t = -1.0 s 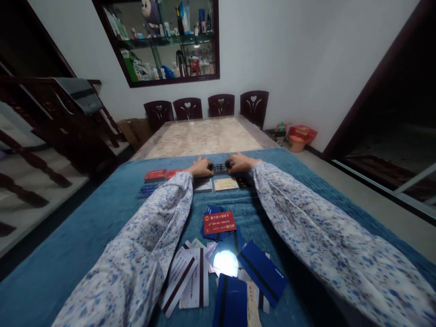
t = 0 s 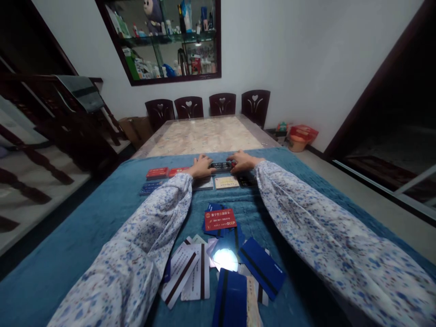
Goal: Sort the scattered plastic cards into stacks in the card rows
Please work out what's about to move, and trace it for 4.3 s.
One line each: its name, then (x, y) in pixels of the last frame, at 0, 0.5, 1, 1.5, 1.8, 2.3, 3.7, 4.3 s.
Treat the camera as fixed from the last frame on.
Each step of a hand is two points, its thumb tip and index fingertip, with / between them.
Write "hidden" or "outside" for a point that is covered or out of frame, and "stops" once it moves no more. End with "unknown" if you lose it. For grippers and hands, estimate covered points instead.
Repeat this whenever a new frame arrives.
red card with white text: (220, 219) (220, 219) (220, 219) (220, 219) (219, 218) (219, 218) (222, 210) (227, 202)
left hand: (214, 170)/(214, 165) (210, 173)/(212, 168) (204, 187)/(207, 193) (206, 209)/(209, 215) (211, 220)/(212, 213) (212, 227)/(212, 212) (216, 220)/(215, 206) (217, 212)/(218, 200)
right hand: (231, 172)/(225, 161) (232, 167)/(229, 167) (235, 180)/(233, 183) (234, 207)/(230, 202) (230, 221)/(226, 208) (232, 225)/(225, 213) (235, 218)/(228, 204) (237, 210)/(232, 196)

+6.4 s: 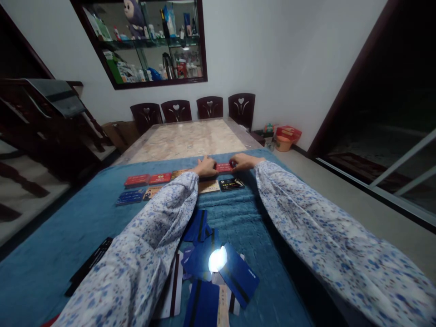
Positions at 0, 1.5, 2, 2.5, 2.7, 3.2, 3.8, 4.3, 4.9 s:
left hand: (216, 173)/(216, 171) (217, 175)/(216, 167) (217, 175)/(218, 170) (216, 175)/(217, 170) (212, 177)/(215, 172) (203, 192)/(205, 186) (193, 227)/(193, 221) (201, 235)/(196, 232) (205, 247)/(198, 236)
right hand: (232, 172)/(229, 167) (233, 174)/(228, 165) (232, 174)/(227, 165) (235, 171)/(231, 162) (237, 169)/(234, 169) (233, 182)/(228, 184) (212, 206)/(204, 207) (213, 219)/(200, 215) (216, 221)/(202, 215)

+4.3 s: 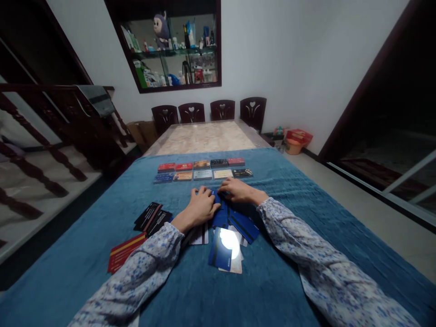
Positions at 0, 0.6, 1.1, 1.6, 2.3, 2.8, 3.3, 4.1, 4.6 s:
blue card with white text: (217, 198) (218, 200) (218, 200) (218, 197) (212, 192) (211, 191) (210, 190) (211, 189) (202, 190)
left hand: (219, 204)/(215, 204) (222, 213)/(216, 206) (220, 213)/(219, 206) (212, 203)/(215, 205) (201, 195)/(209, 194) (201, 196)/(205, 188) (200, 192)/(204, 186) (201, 198)/(204, 187) (193, 198)/(195, 189)
right hand: (227, 197)/(217, 194) (229, 200)/(218, 195) (229, 199)/(217, 198) (226, 194)/(220, 196) (224, 190)/(217, 185) (223, 192)/(217, 185) (222, 196)/(216, 187) (223, 194)/(217, 186) (215, 195)/(211, 187)

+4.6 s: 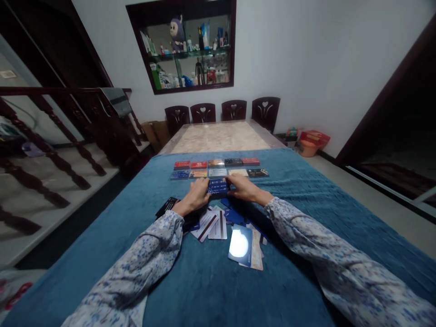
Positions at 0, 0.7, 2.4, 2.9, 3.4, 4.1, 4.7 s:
blue card with white text: (218, 186) (192, 184) (180, 175) stops
left hand: (209, 194)/(210, 186) (182, 191)/(187, 182) (170, 182)/(177, 178) (171, 182)/(177, 178) (172, 183)/(179, 175) (168, 184)/(169, 179) (164, 198)/(167, 195)
right hand: (230, 193)/(226, 185) (202, 191)/(201, 182) (188, 181)/(188, 174) (189, 181)/(189, 175) (189, 181)/(188, 175) (189, 178)/(188, 176) (181, 202)/(173, 203)

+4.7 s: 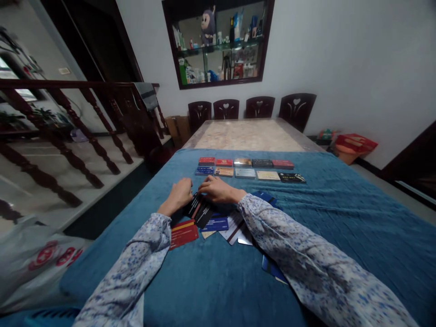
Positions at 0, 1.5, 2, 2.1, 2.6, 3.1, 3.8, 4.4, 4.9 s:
black card with white text: (196, 204) (202, 202) (203, 200) (203, 200) (200, 195) (202, 192) (203, 189) (203, 189) (207, 189)
left hand: (190, 191)/(192, 188) (203, 206)/(199, 206) (196, 205)/(196, 211) (194, 203)/(194, 210) (188, 197)/(197, 196) (189, 195)/(196, 189) (193, 198)/(198, 189) (195, 197)/(200, 186) (199, 196)/(203, 185)
right hand: (206, 197)/(197, 197) (213, 201)/(204, 197) (209, 198)/(206, 198) (209, 195)/(207, 196) (212, 191)/(206, 187) (214, 193)/(208, 185) (213, 195)/(208, 183) (215, 195)/(210, 184) (217, 195)/(213, 184)

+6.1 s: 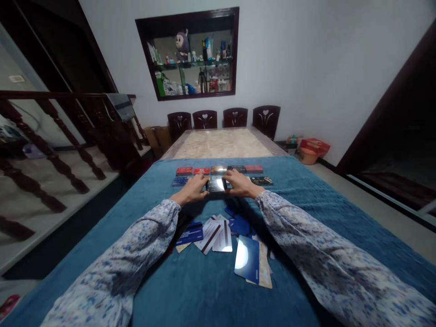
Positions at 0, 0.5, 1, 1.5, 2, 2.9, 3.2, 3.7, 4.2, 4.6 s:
black card with white text: (216, 185) (227, 179) (233, 172) (236, 168) stops
left hand: (206, 193)/(211, 183) (217, 186)/(220, 179) (226, 179)/(227, 173) (229, 174)/(228, 170) (229, 172)/(229, 169) (229, 173)/(232, 170) (229, 173)/(231, 170) (229, 173)/(232, 165) (227, 171)/(230, 165) (225, 177)/(228, 172)
right hand: (225, 192)/(223, 184) (236, 186)/(234, 179) (242, 180)/(240, 173) (244, 174)/(241, 169) (244, 172)/(240, 167) (245, 172)/(241, 169) (245, 172)/(240, 170) (244, 173)/(239, 166) (242, 169)/(239, 165) (243, 173)/(241, 175)

